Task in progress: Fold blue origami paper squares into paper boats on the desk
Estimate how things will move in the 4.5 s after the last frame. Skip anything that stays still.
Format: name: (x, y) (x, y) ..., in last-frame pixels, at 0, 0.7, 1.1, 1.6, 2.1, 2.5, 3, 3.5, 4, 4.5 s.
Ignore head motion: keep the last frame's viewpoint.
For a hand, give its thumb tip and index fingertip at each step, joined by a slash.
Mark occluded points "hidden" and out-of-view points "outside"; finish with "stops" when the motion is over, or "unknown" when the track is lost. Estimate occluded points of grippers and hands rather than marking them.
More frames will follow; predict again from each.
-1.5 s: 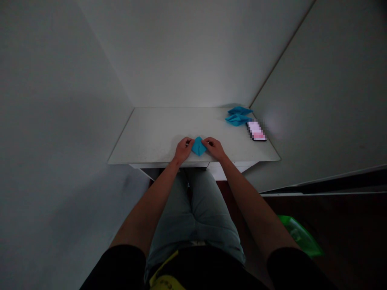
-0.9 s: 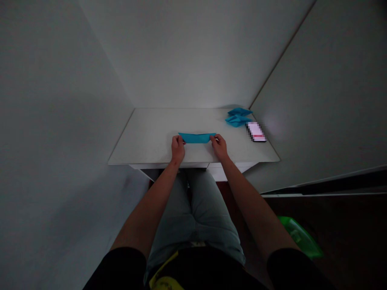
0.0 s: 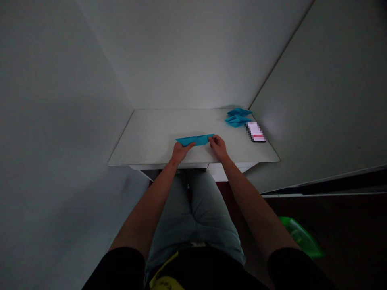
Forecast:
blue origami paper: (195, 140) (196, 139) (195, 139) (199, 145) (209, 140) (235, 126) (231, 131) (228, 131) (233, 128) (233, 128)
left hand: (195, 143)/(191, 142) (181, 134)/(182, 141) (179, 134)/(180, 140) (185, 135)/(186, 141) (184, 135)/(188, 139) (188, 136)/(189, 141) (190, 139)/(189, 142) stops
right hand: (207, 138)/(210, 141) (211, 135)/(210, 147) (207, 139)/(206, 136) (209, 155)/(204, 149) (219, 153)/(215, 150) (236, 142)/(235, 134) (234, 144)/(229, 137) (236, 132)/(229, 131) (232, 145)/(230, 142) (229, 144)/(231, 139)

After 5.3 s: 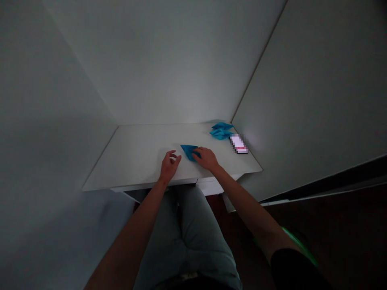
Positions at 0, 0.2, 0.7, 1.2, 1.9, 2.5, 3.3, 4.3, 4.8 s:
blue origami paper: (190, 152) (182, 157) (187, 164) (186, 169) (188, 171) (190, 164) (190, 157) stops
left hand: (180, 156)/(177, 152) (179, 156)/(178, 153) (177, 154)/(177, 160) (182, 157)/(181, 158) (185, 161)/(185, 159) (183, 159)/(183, 159) (182, 159)/(180, 154) (189, 163)/(185, 157) (181, 157)/(184, 157)
right hand: (193, 154)/(193, 151) (183, 160)/(181, 159) (196, 156)/(193, 155) (189, 163)/(189, 159) (187, 162)/(189, 162) (200, 152)/(201, 157) (195, 156)/(197, 158) (194, 156)/(199, 158) (197, 153)/(199, 155)

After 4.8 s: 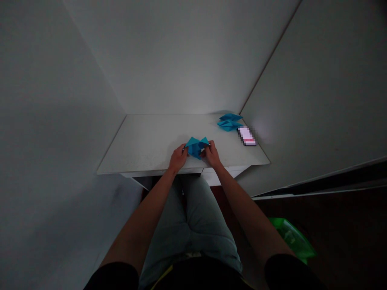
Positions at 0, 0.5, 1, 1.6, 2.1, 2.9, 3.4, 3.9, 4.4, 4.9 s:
blue origami paper: (197, 147) (196, 149) (196, 150) (195, 152) (193, 154) (196, 155) (197, 154) (190, 149) (183, 151) (186, 149)
left hand: (187, 147)/(190, 147) (194, 154)/(191, 149) (192, 155)/(191, 145) (184, 147)/(186, 148) (184, 146)/(182, 150) (195, 148)/(192, 142) (190, 139)/(189, 140) (167, 134)/(168, 136) (158, 133)/(158, 134) (188, 153)/(182, 148)
right hand: (204, 143)/(205, 146) (202, 144)/(203, 147) (196, 153)/(199, 154) (201, 149)/(202, 147) (194, 155)/(197, 146) (199, 148)/(197, 146) (200, 146)/(200, 146) (205, 143)/(204, 140) (205, 143)/(207, 144) (208, 146)/(214, 136)

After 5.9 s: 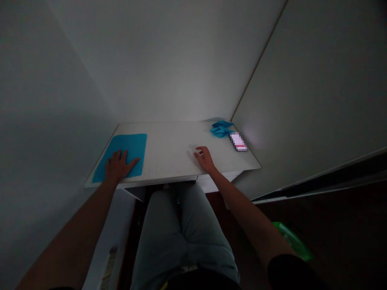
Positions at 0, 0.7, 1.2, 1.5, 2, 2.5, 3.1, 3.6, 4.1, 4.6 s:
blue origami paper: (221, 131) (210, 135) (180, 153) (180, 157) (181, 157) (175, 160) (177, 158) (179, 155) stops
left hand: (137, 159)/(125, 151) (134, 159)/(124, 152) (174, 150)/(170, 145) (175, 153)/(175, 147) (175, 158)/(179, 151) (175, 153)/(174, 152) (169, 150)/(170, 151) (170, 148)/(168, 152) (175, 154)/(173, 152) (170, 150)/(170, 151)
right hand: (196, 153)/(196, 149) (203, 146)/(201, 142) (182, 160)/(183, 161) (183, 160)/(182, 157) (184, 158)/(183, 154) (182, 163)/(179, 157) (180, 160)/(179, 156) (180, 163)/(181, 147) (180, 164)/(181, 146) (187, 154)/(185, 151)

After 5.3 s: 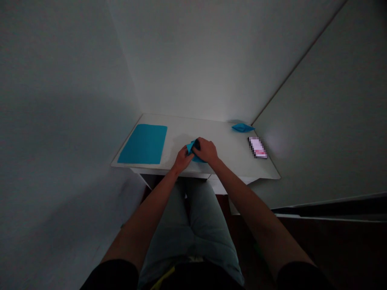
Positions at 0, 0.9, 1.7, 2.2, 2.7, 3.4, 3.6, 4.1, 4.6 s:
blue origami paper: (194, 150) (203, 147) (205, 160) (198, 158) (199, 163) (197, 159) (177, 150) (152, 143) (150, 143)
left hand: (193, 155)/(194, 151) (187, 144)/(186, 150) (200, 153)/(196, 144) (187, 147)/(176, 138) (191, 160)/(185, 148) (186, 152)/(181, 150) (164, 140)/(161, 138) (163, 145)/(154, 137) (159, 148)/(151, 139)
right hand: (192, 147)/(194, 143) (223, 138)/(226, 144) (210, 156)/(209, 148) (206, 161)/(211, 153) (202, 149)/(205, 142) (210, 151)/(213, 143) (211, 150)/(214, 142) (212, 150)/(214, 143) (219, 144)/(222, 140)

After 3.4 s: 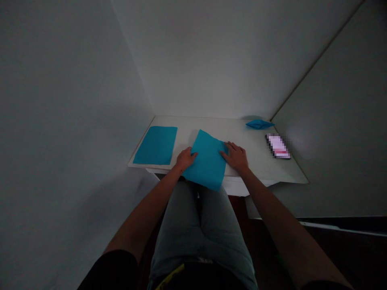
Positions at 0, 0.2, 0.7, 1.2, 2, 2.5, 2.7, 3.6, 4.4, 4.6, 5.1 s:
blue origami paper: (207, 160) (187, 151) (162, 145) stops
blue origami paper: (259, 124) (259, 124) (259, 124) (259, 124) (230, 131) (213, 153) (210, 157) (211, 157) (215, 157) (217, 157) (222, 151)
left hand: (196, 152)/(192, 150) (175, 141)/(172, 139) (173, 146)/(165, 139) (170, 149)/(163, 140) (170, 150)/(163, 141) (198, 149)/(192, 142) (207, 152)/(205, 148) (204, 157)/(208, 149) (207, 156)/(207, 149) (207, 156)/(207, 150) (220, 159)/(219, 149)
right hand: (222, 151)/(224, 143) (223, 150)/(225, 142) (223, 150)/(226, 142) (231, 144)/(235, 139) (224, 143)/(225, 139) (208, 165)/(206, 164) (209, 163)/(206, 164) (211, 159)/(213, 151) (223, 147)/(223, 152) (229, 146)/(229, 153) (232, 145)/(229, 152)

